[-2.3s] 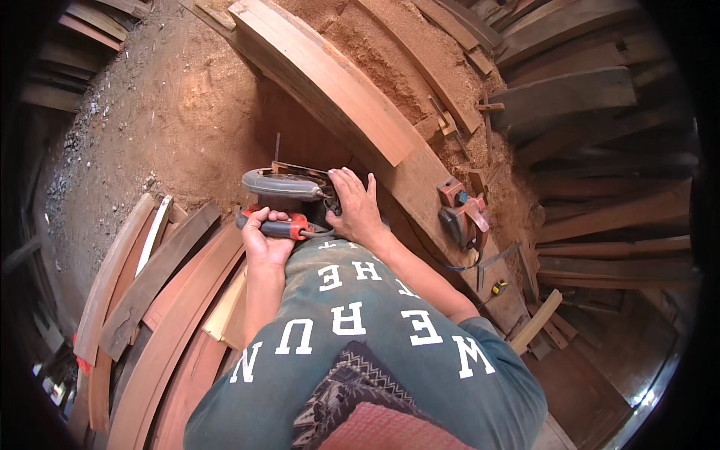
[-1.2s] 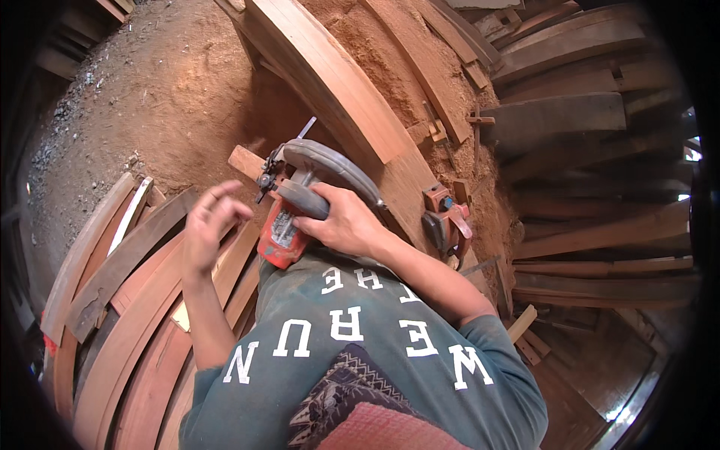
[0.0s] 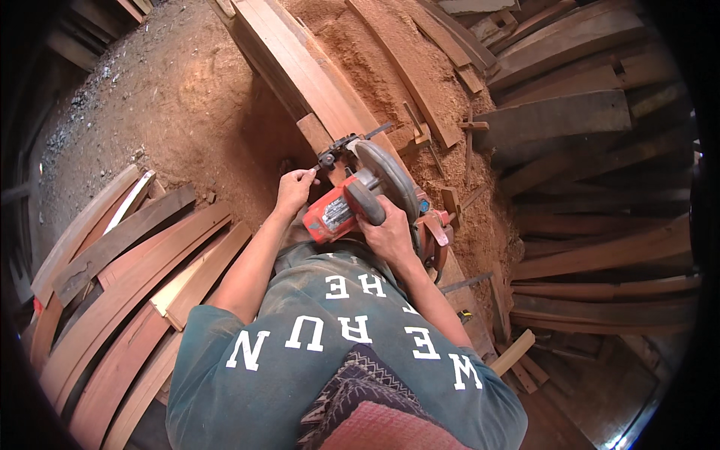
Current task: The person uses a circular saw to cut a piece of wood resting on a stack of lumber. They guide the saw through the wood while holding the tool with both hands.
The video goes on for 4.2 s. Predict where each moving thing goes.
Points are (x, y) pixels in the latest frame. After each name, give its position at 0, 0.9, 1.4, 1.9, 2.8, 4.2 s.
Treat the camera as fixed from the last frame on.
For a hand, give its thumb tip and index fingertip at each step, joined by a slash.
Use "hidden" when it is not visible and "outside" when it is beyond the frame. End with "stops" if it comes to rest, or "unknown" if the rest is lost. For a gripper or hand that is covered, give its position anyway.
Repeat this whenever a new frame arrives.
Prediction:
red and grey circular saw: (356, 191) (345, 170) (339, 160) (334, 155) (320, 136) (298, 106)
left hand: (314, 170)/(316, 180) (303, 152)/(306, 165) (298, 144)/(301, 156) (293, 139)/(296, 151) (281, 124)/(285, 135) (263, 100)/(267, 111)
right hand: (358, 214)/(363, 201) (346, 195)/(349, 182) (339, 183)/(342, 170) (334, 177)/(337, 164) (318, 154)/(322, 144) (290, 114)/(294, 106)

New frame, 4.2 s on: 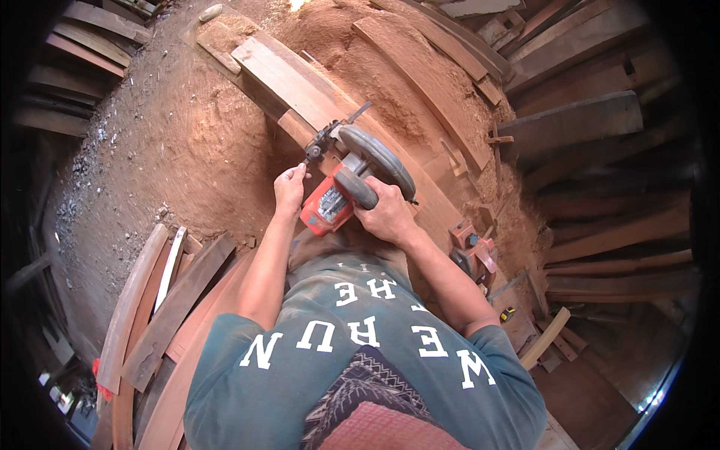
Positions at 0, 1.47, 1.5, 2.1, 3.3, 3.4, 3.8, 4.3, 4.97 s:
red and grey circular saw: (349, 174) (322, 145) (322, 144) (305, 130) (281, 111) (278, 111) (270, 105) (263, 99) (253, 91)
left hand: (302, 164)/(309, 173) (279, 139)/(286, 150) (278, 139)/(285, 149) (265, 128)/(272, 139) (246, 115)/(254, 125) (244, 113)/(252, 123) (238, 107)/(246, 117) (232, 104)/(240, 112) (222, 97)/(229, 105)
right hand: (355, 201)/(357, 191) (323, 164)/(325, 156) (321, 163)/(324, 154) (303, 152)/(303, 137) (269, 123)/(273, 115) (267, 121)/(271, 112) (258, 113)/(262, 105) (249, 106)/(250, 96) (237, 100)/(240, 86)

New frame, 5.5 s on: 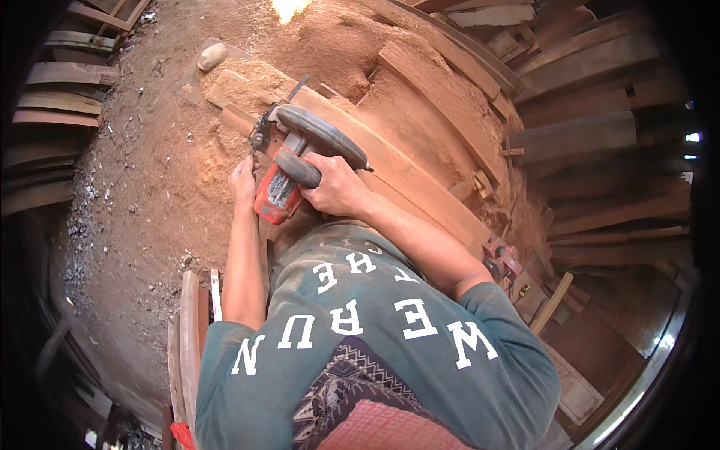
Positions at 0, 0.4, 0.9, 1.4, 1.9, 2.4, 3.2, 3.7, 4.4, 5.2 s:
red and grey circular saw: (295, 154) (288, 151) (282, 146) (239, 125) (384, 227) (463, 274) (465, 266) (454, 258) (434, 243) (391, 215)
left hand: (248, 155)/(257, 163) (243, 154)/(251, 159) (237, 149)/(246, 154) (195, 134)/(203, 137) (321, 228)/(326, 225) (419, 265)/(420, 268) (425, 256)/(424, 259) (411, 248)/(410, 248) (384, 231)/(387, 233) (337, 205)/(341, 208)
right hand: (303, 185)/(297, 168) (295, 183)/(287, 166) (290, 178)/(283, 163) (250, 155)/(244, 139) (411, 267)/(405, 254) (478, 302)/(478, 294) (477, 291)/(478, 282) (466, 282)/(467, 276) (450, 271)/(450, 263) (411, 249)/(409, 240)

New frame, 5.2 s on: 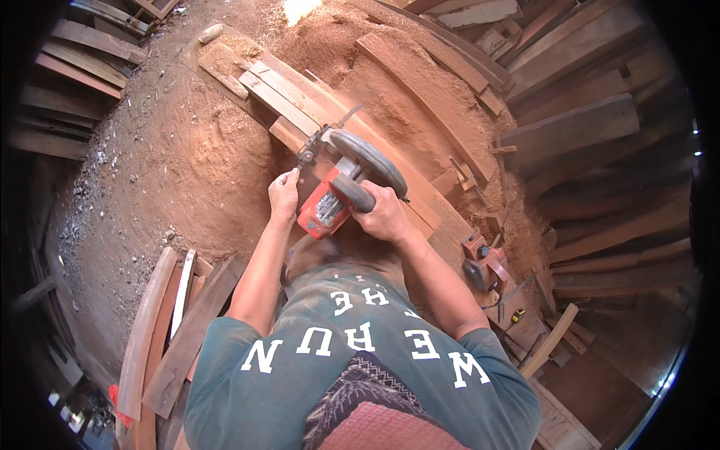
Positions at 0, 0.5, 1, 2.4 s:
red and grey circular saw: (343, 178) (311, 148) (279, 127) (196, 150)
left hand: (296, 169)/(301, 175) (268, 144)/(275, 150) (242, 127)/(249, 135) (192, 181)/(201, 179)
right hand: (353, 206)/(352, 195) (314, 171)/(312, 159) (273, 139)/(274, 128) (181, 159)/(178, 148)

